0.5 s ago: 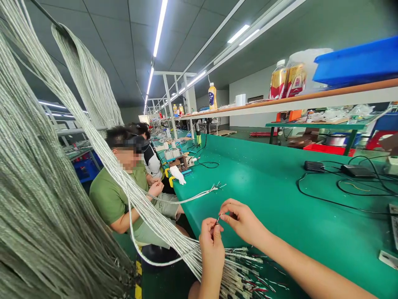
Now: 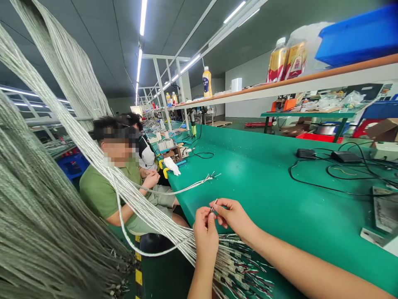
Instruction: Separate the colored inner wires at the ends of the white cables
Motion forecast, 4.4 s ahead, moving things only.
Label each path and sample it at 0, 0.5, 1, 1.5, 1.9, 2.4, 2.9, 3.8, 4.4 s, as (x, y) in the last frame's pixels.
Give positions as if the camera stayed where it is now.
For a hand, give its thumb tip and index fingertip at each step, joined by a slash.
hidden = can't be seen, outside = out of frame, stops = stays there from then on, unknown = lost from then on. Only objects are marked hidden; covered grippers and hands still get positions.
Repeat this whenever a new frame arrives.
left hand: (212, 211)/(211, 211) (214, 210)/(209, 209) (213, 210)/(210, 209) (212, 210)/(210, 210) (211, 212)/(210, 211) (214, 211)/(215, 213) (180, 165)/(181, 164) (211, 211)/(204, 209) (214, 212)/(210, 210)
right hand: (212, 203)/(211, 208) (218, 203)/(213, 202) (218, 203)/(216, 202) (216, 201)/(218, 206) (217, 206)/(218, 209) (223, 203)/(221, 206) (225, 193)/(225, 196) (216, 205)/(214, 207) (217, 204)/(221, 208)

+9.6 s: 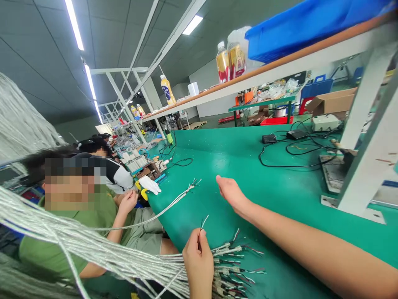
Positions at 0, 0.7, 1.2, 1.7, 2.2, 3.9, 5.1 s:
white cable with colored inner wires: (201, 230) (203, 227) (202, 231) (198, 234) (202, 232) (188, 203) (188, 203)
bundle of white cables: (118, 259) (118, 259) (118, 259) (118, 259) (118, 259) (118, 259) (120, 276)
left hand: (207, 231)/(207, 237) (201, 232)/(207, 243) (197, 237)/(201, 235) (193, 242)/(199, 240) (200, 237)/(205, 238) (196, 278)/(201, 268) (166, 275)/(162, 264)
right hand: (213, 180)/(221, 194) (195, 216)/(210, 233) (202, 209)/(200, 218) (199, 244)/(197, 239) (197, 222)/(210, 233) (211, 197)/(213, 194) (199, 287)/(186, 269)

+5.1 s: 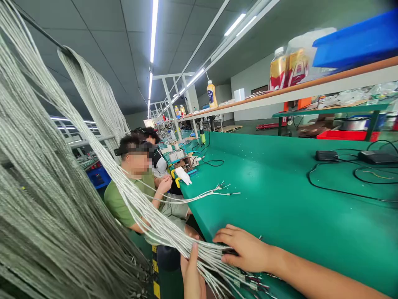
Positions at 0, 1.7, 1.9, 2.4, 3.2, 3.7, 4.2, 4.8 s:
white cable with colored inner wires: hidden (226, 215) (225, 216) (230, 207) (228, 206) (237, 208) (234, 209) (237, 214)
bundle of white cables: (165, 229) (159, 210) stops
left hand: (196, 244)/(191, 236) (222, 208)/(220, 206) (219, 211)/(220, 209) (231, 215)/(231, 207) (233, 211)/(233, 208) (238, 214)/(235, 214) (235, 213)/(235, 220) (236, 212)/(236, 220)
right hand: (224, 263)/(214, 246) (231, 229)/(223, 227) (234, 225)/(229, 226) (237, 207)/(237, 209) (243, 183)/(238, 189) (237, 197)/(237, 200) (236, 203)/(236, 207) (239, 201)/(238, 207)

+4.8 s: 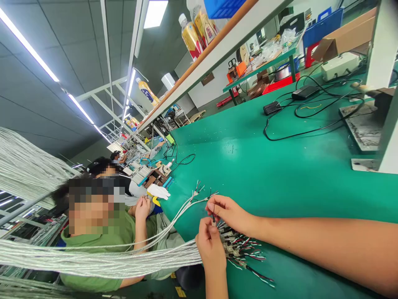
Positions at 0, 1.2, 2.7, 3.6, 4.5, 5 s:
white cable with colored inner wires: (213, 221) (211, 216) (212, 217) (204, 216) (209, 216) (207, 218)
right hand: (208, 205)/(211, 212) (214, 212)/(210, 208) (219, 207)/(214, 205) (213, 208)/(207, 199) (214, 208)/(211, 197) (220, 188)/(223, 183)

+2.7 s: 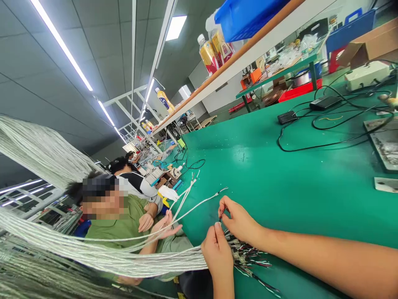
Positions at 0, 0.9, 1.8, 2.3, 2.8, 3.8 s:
left hand: (216, 224)/(223, 237) (210, 225)/(218, 235) (214, 224)/(221, 236) (213, 224)/(219, 235) (217, 222)/(221, 228) (205, 216)/(208, 219)
right hand: (227, 213)/(222, 211) (221, 213)/(215, 205) (223, 214)/(220, 203) (229, 194)/(232, 190) (215, 205)/(215, 202) (215, 204)/(214, 200)

